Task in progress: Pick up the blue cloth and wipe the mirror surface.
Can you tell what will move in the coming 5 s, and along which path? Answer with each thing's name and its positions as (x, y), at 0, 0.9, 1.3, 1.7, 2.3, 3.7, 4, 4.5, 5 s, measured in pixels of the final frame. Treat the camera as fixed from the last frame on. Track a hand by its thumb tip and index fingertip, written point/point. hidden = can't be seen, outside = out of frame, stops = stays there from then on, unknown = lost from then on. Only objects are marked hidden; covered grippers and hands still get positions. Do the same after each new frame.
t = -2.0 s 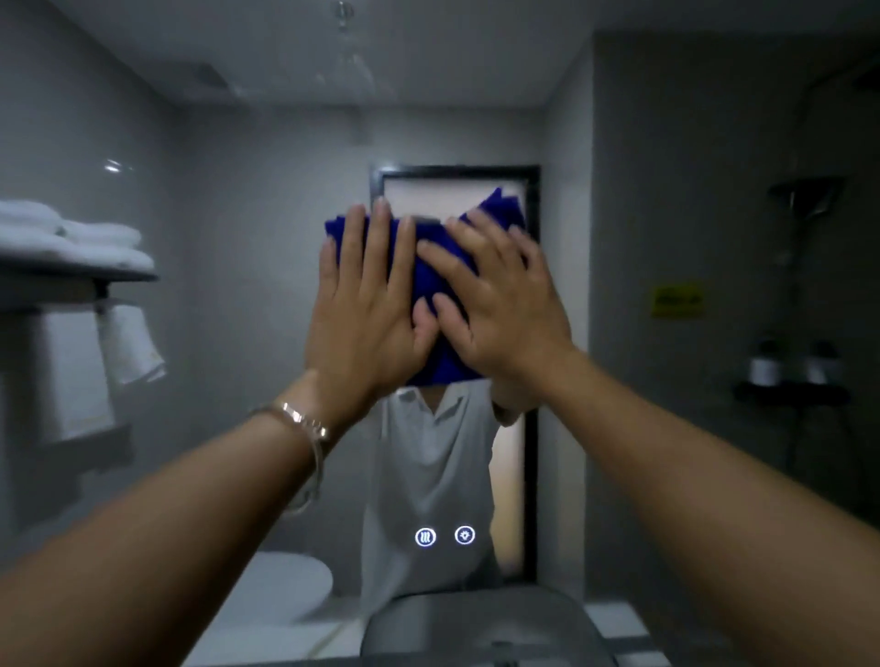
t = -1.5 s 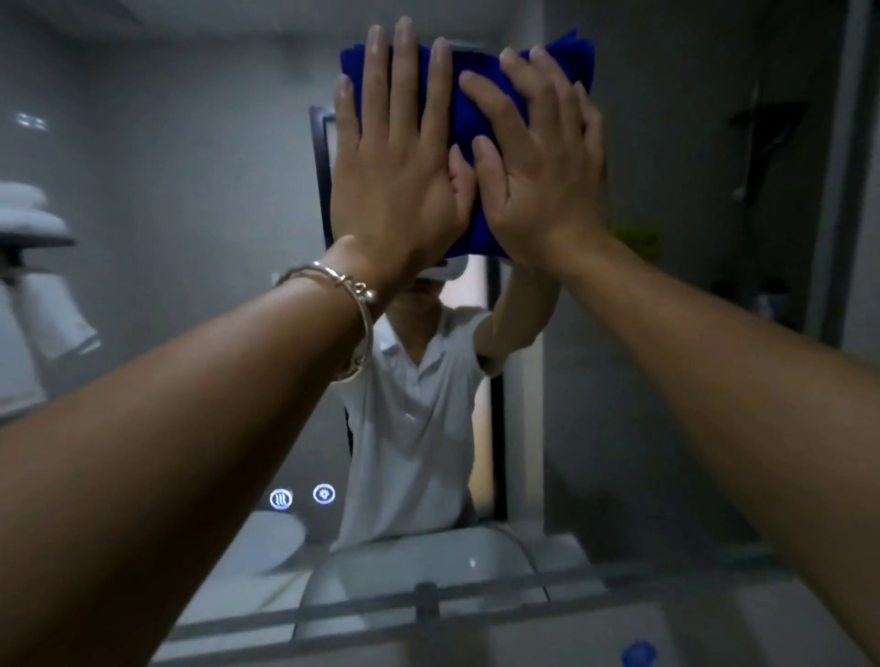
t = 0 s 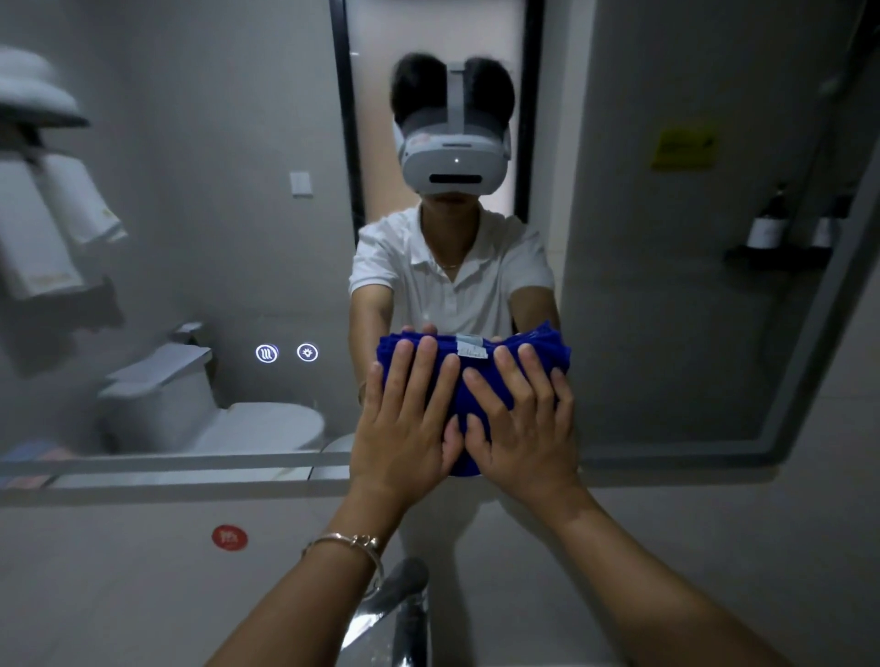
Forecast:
blue cloth: (467, 399) (461, 425) (563, 227) (644, 188) (675, 415) (761, 423) (748, 377) (394, 220) outside
left hand: (454, 408)/(445, 347) (447, 435)/(437, 375) (549, 232)/(537, 140) (629, 192)/(626, 98) (656, 427)/(664, 369) (739, 436)/(765, 375) (723, 377)/(748, 317) (359, 221)/(360, 131) outside
right hand: (471, 405)/(478, 357) (461, 432)/(466, 386) (559, 234)/(567, 162) (643, 191)/(666, 111) (669, 418)/(691, 371) (773, 421)/(783, 384) (752, 372)/(765, 329) (385, 218)/(398, 138) outside

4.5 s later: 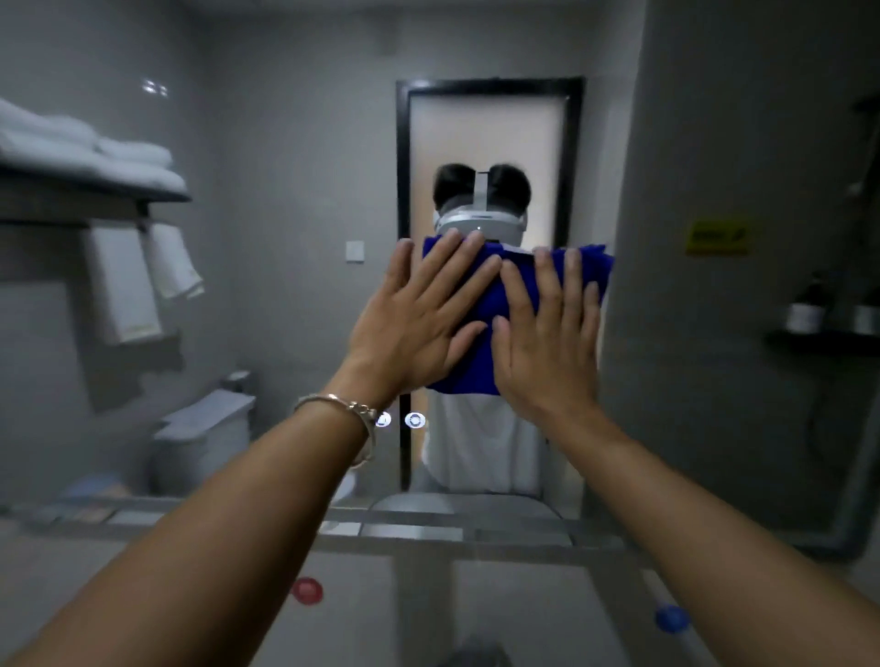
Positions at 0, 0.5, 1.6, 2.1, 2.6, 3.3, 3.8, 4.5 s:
blue cloth: (506, 318) (139, 348) (235, 428) (333, 404) (283, 478) (335, 471) (261, 460) (56, 466)
left hand: (478, 317)/(485, 251) (118, 351)/(110, 290) (237, 438)/(206, 378) (322, 411)/(319, 348) (278, 493)/(267, 431) (328, 488)/(326, 424) (250, 474)/(239, 408) (31, 488)/(17, 431)
right hand: (498, 316)/(514, 257) (146, 351)/(143, 296) (244, 431)/(237, 388) (339, 407)/(349, 357) (289, 482)/(286, 433) (335, 478)/(343, 429) (268, 460)/(265, 413) (38, 475)/(37, 425)

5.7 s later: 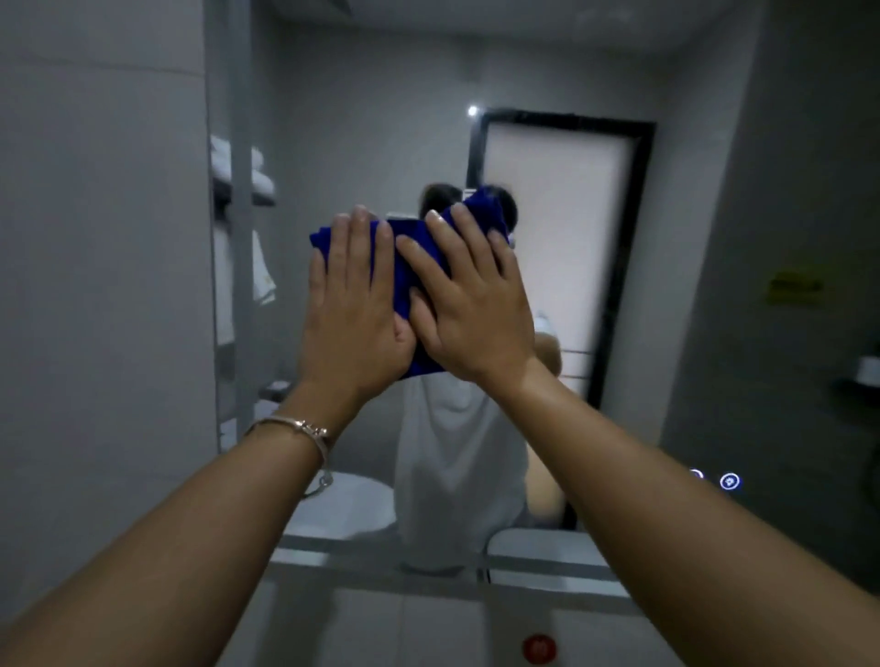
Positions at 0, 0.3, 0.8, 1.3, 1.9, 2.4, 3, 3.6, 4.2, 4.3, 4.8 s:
blue cloth: (413, 292) (445, 413) (531, 550) (716, 579) (875, 392) (621, 282) (392, 90) (617, 8) (766, 150) (766, 163) (779, 278)
left hand: (390, 313)/(372, 224) (424, 431)/(416, 352) (515, 576)/(499, 502) (702, 607)/(676, 527) (859, 409)/(854, 324) (594, 291)/(599, 208) (371, 94)/outside (610, 6)/outside (764, 152)/(780, 41) (757, 171)/(768, 69) (753, 288)/(772, 198)
right hand: (413, 284)/(411, 233) (449, 411)/(443, 361) (532, 551)/(525, 511) (722, 578)/(707, 536) (868, 383)/outside (627, 268)/(633, 216) (392, 66)/(390, 10) outside (781, 133)/(787, 71) (787, 149)/(797, 86) (788, 271)/(797, 208)

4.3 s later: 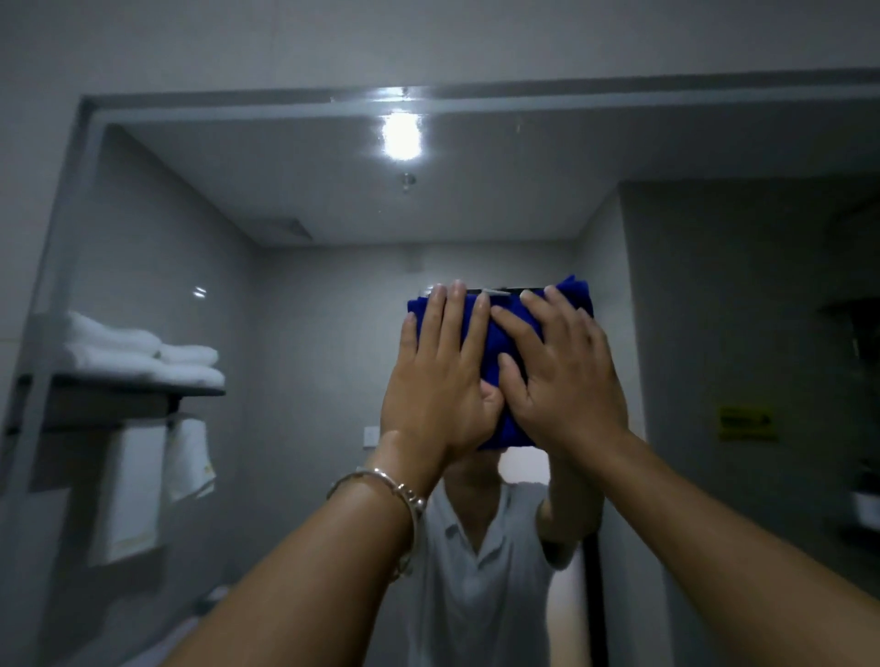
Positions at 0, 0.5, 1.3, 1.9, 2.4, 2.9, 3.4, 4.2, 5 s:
blue cloth: (496, 366) (545, 469) (606, 284) (693, 468) (663, 629) outside hidden hidden hidden
left hand: (485, 375)/(475, 297) (524, 482)/(516, 394) (600, 292)/(582, 218) (654, 462)/(656, 379) (616, 641)/(598, 542) outside unknown
right hand: (506, 355)/(503, 306) (550, 461)/(542, 400) (616, 272)/(609, 224) (709, 454)/(685, 391) (678, 616)/(661, 543) outside unknown

